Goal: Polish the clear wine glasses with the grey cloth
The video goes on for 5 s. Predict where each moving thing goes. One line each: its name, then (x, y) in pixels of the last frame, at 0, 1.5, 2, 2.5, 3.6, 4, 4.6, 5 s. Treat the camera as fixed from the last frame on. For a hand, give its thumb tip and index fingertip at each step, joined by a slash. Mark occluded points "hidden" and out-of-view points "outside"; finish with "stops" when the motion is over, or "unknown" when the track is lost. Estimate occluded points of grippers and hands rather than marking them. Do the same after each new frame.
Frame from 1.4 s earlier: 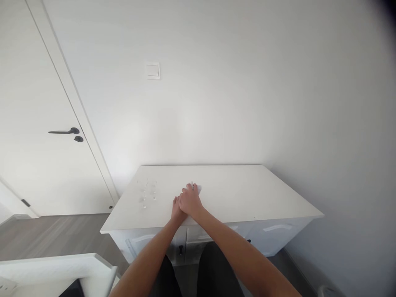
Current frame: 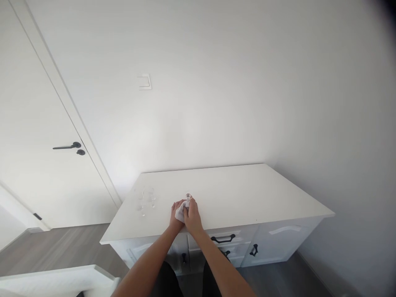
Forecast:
grey cloth: (181, 212) (186, 205) (186, 203) (187, 206) (183, 200) (188, 205) stops
right hand: (186, 206)/(186, 195) (183, 201)/(185, 200) (187, 203)/(187, 200) (186, 207)/(187, 201) (182, 198)/(184, 195) (184, 205)/(186, 201) (183, 201)/(185, 199) (186, 204)/(187, 196)

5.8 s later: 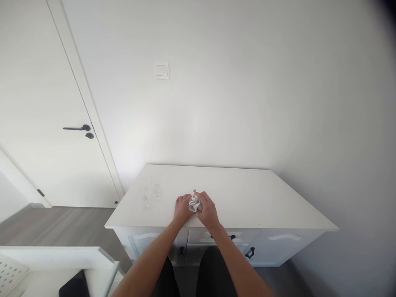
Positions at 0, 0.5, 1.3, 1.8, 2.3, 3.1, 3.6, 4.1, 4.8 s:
grey cloth: (194, 205) (194, 204) (242, 195) (240, 201) (227, 206) (226, 206) (226, 205) (226, 205) (216, 185)
clear wine glass: (194, 198) (195, 197) (245, 189) (243, 184) stops
clear wine glass: (155, 195) (155, 195) (155, 195) (155, 195) (155, 195) (146, 196) (161, 192) (198, 178) (200, 172)
left hand: (194, 205)/(194, 199) (198, 209)/(193, 197) (198, 206)/(193, 201) (199, 208)/(194, 202) (192, 206)/(190, 204) (154, 199)/(147, 200) (166, 194)/(161, 189) (201, 180)/(196, 173) (203, 175)/(198, 168)
right hand: (199, 208)/(192, 196) (197, 200)/(190, 194) (238, 188)/(239, 188) (237, 196)/(239, 194) (230, 210)/(228, 206) (230, 209)/(229, 207) (230, 209)/(229, 206) (230, 209)/(228, 204) (219, 180)/(217, 181)

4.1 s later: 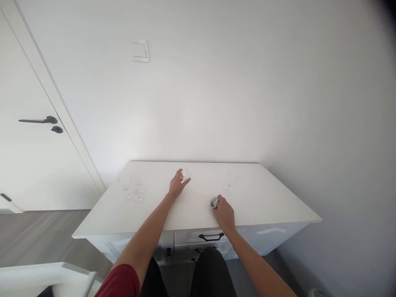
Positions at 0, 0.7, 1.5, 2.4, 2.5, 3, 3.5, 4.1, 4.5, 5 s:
grey cloth: (215, 202) (205, 182) (196, 169) (197, 171) (197, 172) (195, 169) stops
clear wine glass: (186, 175) (188, 168) (184, 170) (185, 170) (185, 170) (185, 169) (189, 169) stops
left hand: (189, 178)/(183, 170) (192, 172)/(186, 164) (189, 173)/(188, 165) (189, 172)/(188, 164) (189, 172)/(188, 165) (189, 172)/(188, 165) (194, 173)/(190, 164) (180, 165)/(181, 169) stops
right hand: (219, 206)/(217, 201) (207, 176)/(206, 178) (195, 166)/(198, 169) (198, 163)/(201, 170) (200, 163)/(202, 169) (196, 166)/(198, 167) (196, 165)/(196, 161) (196, 166)/(195, 162) (200, 163)/(197, 164) (200, 163)/(197, 165)

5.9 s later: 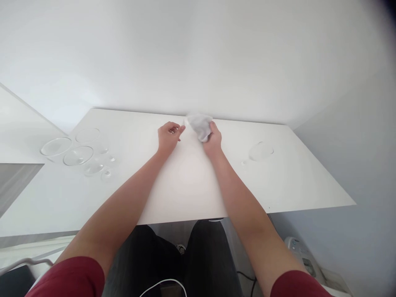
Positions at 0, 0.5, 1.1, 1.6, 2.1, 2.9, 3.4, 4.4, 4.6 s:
grey cloth: (201, 127) (197, 125) (206, 130) (205, 130) (203, 133) (201, 136) (199, 135) (192, 133) (192, 138)
clear wine glass: (192, 125) (193, 122) (201, 131) (199, 127) (200, 131) (199, 132) (199, 127) (193, 121) (183, 125)
left hand: (185, 126)/(181, 131) (187, 125)/(183, 137) (198, 136)/(188, 144) (193, 130)/(187, 141) (195, 134)/(187, 141) (195, 136)/(187, 141) (195, 131)/(189, 142) (191, 127)/(192, 127) (181, 121)/(187, 119)
right hand: (212, 122)/(210, 122) (204, 126)/(201, 118) (212, 121)/(208, 116) (226, 117)/(206, 112) (217, 119)/(204, 120) (209, 122)/(202, 123) unknown

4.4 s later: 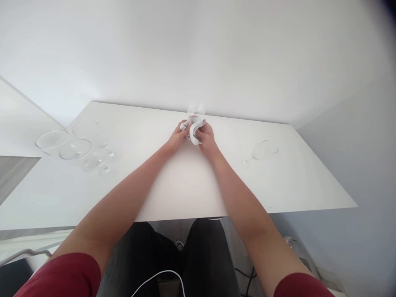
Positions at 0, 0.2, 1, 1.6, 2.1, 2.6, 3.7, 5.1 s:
grey cloth: (195, 130) (195, 134) (187, 136) (193, 130) (201, 127) (199, 126) (185, 139) (182, 141)
clear wine glass: (196, 117) (185, 121) (176, 121) (180, 119) (183, 117) (182, 118) (174, 120) (209, 123)
left hand: (193, 123)/(194, 124) (184, 116)/(189, 115) (179, 113)/(181, 114) (180, 116)/(179, 108) (181, 117)/(182, 109) (175, 114)/(182, 108) unknown
right hand: (193, 127)/(192, 123) (190, 128)/(190, 130) (185, 129)/(192, 128) (193, 122)/(196, 121) (208, 117)/(202, 119) (200, 120)/(198, 121) (181, 137)/(184, 140) (178, 141)/(176, 138)

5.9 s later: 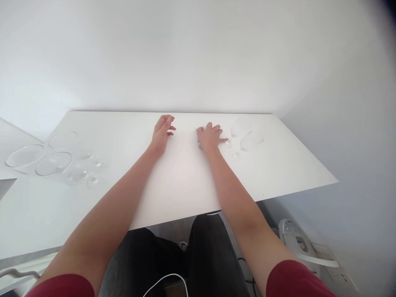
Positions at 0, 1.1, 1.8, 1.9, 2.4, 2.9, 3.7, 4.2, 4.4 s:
grey cloth: (199, 139) (141, 160) (160, 143) (175, 133) (185, 130) (184, 126) (177, 125) (173, 123) (175, 121)
clear wine glass: (65, 168) (65, 168) (143, 120) (170, 105) (158, 118) (150, 117) (158, 120) (166, 116) (166, 117)
left hand: (170, 118)/(173, 121) (156, 117)/(150, 133) (159, 118)/(159, 127) (162, 120)/(165, 121) (150, 112)/(156, 116) (147, 111)/(151, 115) (157, 113)/(157, 116) (159, 112)/(166, 111) (160, 113)/(163, 109)
right hand: (204, 129)/(205, 128) (140, 157)/(136, 149) (160, 126)/(164, 127) (181, 115)/(183, 120) (190, 113)/(187, 115) (190, 111)/(183, 117) (179, 119)/(180, 116) (176, 124)/(176, 108) (173, 130)/(178, 106)

